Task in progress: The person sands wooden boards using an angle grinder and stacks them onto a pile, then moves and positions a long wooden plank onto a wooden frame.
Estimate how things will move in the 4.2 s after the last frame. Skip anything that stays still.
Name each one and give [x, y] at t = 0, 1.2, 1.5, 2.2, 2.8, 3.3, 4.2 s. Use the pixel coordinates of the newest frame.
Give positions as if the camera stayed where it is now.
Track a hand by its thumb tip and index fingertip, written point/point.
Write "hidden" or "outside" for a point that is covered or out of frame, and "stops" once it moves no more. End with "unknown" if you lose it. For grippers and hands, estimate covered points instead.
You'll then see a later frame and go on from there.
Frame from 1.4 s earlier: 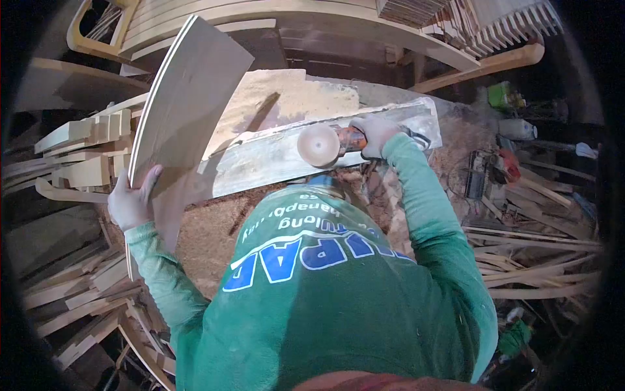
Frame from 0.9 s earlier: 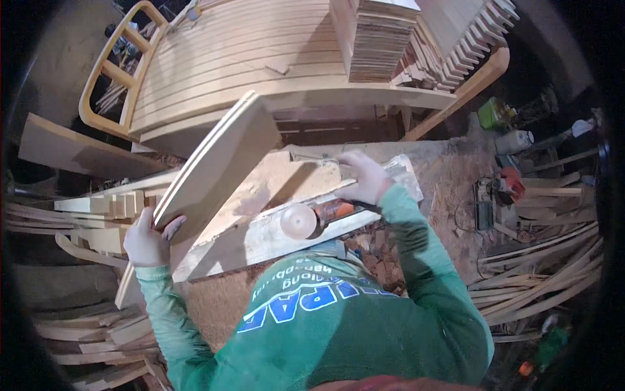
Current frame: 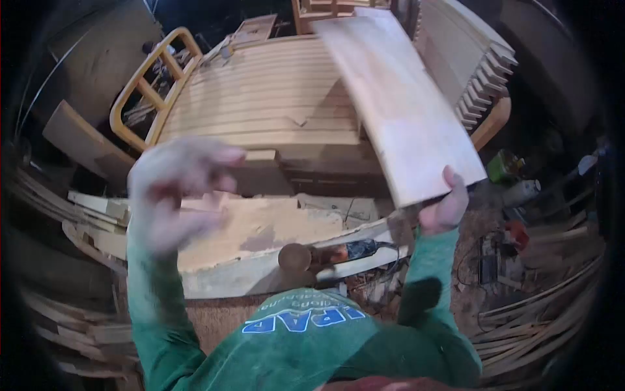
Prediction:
bunch of short thin wooden boards: [402, 108] [386, 76] [388, 58] [380, 36] stops
left hand: [232, 224]/[216, 188] [218, 203]/[224, 192] [223, 217]/[229, 196] [251, 279]/[226, 266] [243, 277]/[229, 272] [262, 332]/[271, 337] [192, 333]/[198, 335]
right hand: [449, 168]/[449, 149] [418, 109]/[408, 120] [405, 81]/[397, 83] [393, 54]/[392, 63] [378, 79]/[384, 81] [340, 262]/[331, 238] [356, 301]/[367, 295]

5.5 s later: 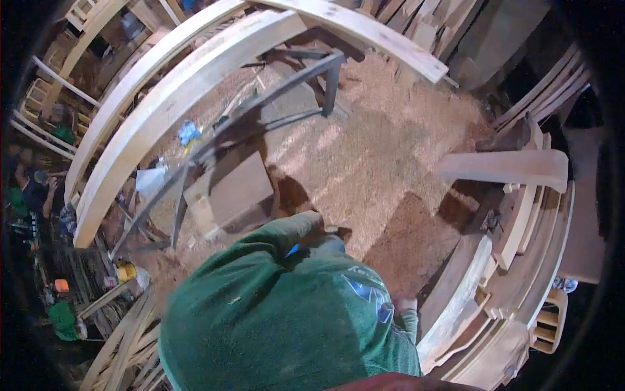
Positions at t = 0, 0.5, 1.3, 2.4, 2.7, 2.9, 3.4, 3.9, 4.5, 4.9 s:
long pale plank with reddish knots: [342, 20] [342, 20] [335, 16] [302, 25] [287, 23] [279, 23] [284, 29] [286, 31] [288, 41] [286, 40]
left hand: [321, 231]/[318, 229] [345, 181]/[341, 179] [441, 62]/[438, 55] [381, 25]/[366, 21] [354, 12]/[339, 11] [341, 9]/[328, 7] [335, 4]/[324, 7] stops
right hand: [392, 301]/[397, 300] [413, 255]/[412, 260] [479, 161]/[479, 164] [457, 71]/[458, 72] [449, 64]/[451, 67] [444, 60]/[445, 60] [414, 36]/[415, 38] [412, 29]/[415, 30] [399, 29]/[399, 31] [401, 27]/[399, 29]

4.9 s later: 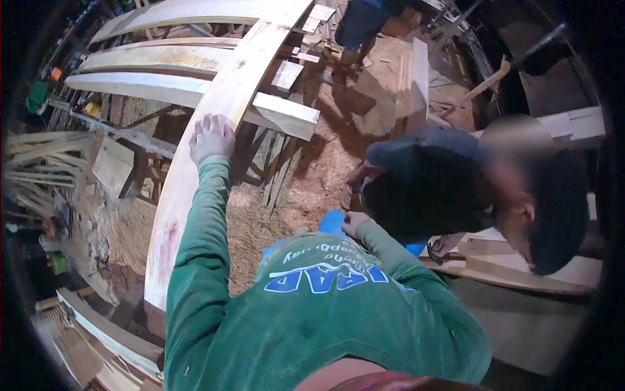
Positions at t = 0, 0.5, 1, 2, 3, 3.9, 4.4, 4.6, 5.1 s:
long pale plank with reddish knots: [223, 100] [235, 86] [238, 80] [234, 84] [231, 82] [246, 66] [266, 36] [277, 29] [283, 25]
left hand: [225, 127]/[214, 116] [227, 126]/[215, 116] [228, 127]/[215, 117] [225, 128]/[216, 116] [228, 126]/[214, 117] [237, 108]/[217, 108] [263, 67]/[245, 62] [280, 54]/[263, 49] [317, 45]/[302, 42]
right hand: [343, 227]/[348, 223] [341, 217]/[346, 215] [355, 245]/[361, 248] [364, 235]/[371, 235] [404, 191]/[406, 194] [402, 153]/[403, 155] [396, 139]/[399, 143] [402, 135]/[405, 139] [427, 96]/[426, 99]

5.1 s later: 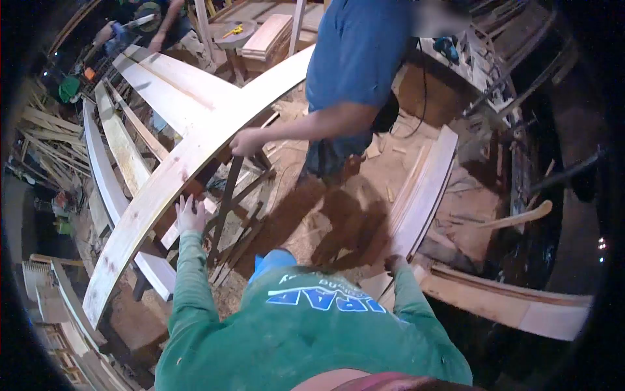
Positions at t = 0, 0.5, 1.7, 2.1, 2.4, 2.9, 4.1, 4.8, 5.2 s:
left hand: [201, 204]/[191, 194] [161, 205]/[168, 206] [208, 153]/[209, 152] [220, 145]/[222, 145] [234, 136]/[236, 138] [240, 146]/[233, 131] [249, 125]/[243, 118] [264, 84]/[262, 85] [289, 87]/[287, 88]
right hand: [384, 257]/[384, 258] [359, 248]/[361, 248] [339, 223]/[341, 226] [337, 236]/[339, 239] [335, 226]/[337, 229] [331, 206]/[332, 209] [335, 234]/[340, 238] [377, 119]/[377, 125] [405, 119]/[408, 121]

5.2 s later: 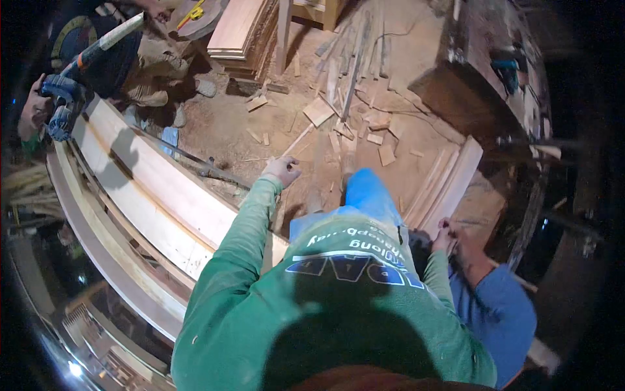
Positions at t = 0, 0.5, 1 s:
left hand: [299, 172]/[294, 162] [264, 142]/[270, 153] [217, 53]/[230, 62]
right hand: [446, 230]/[448, 227] [425, 133]/[426, 133] [415, 156]/[417, 158]

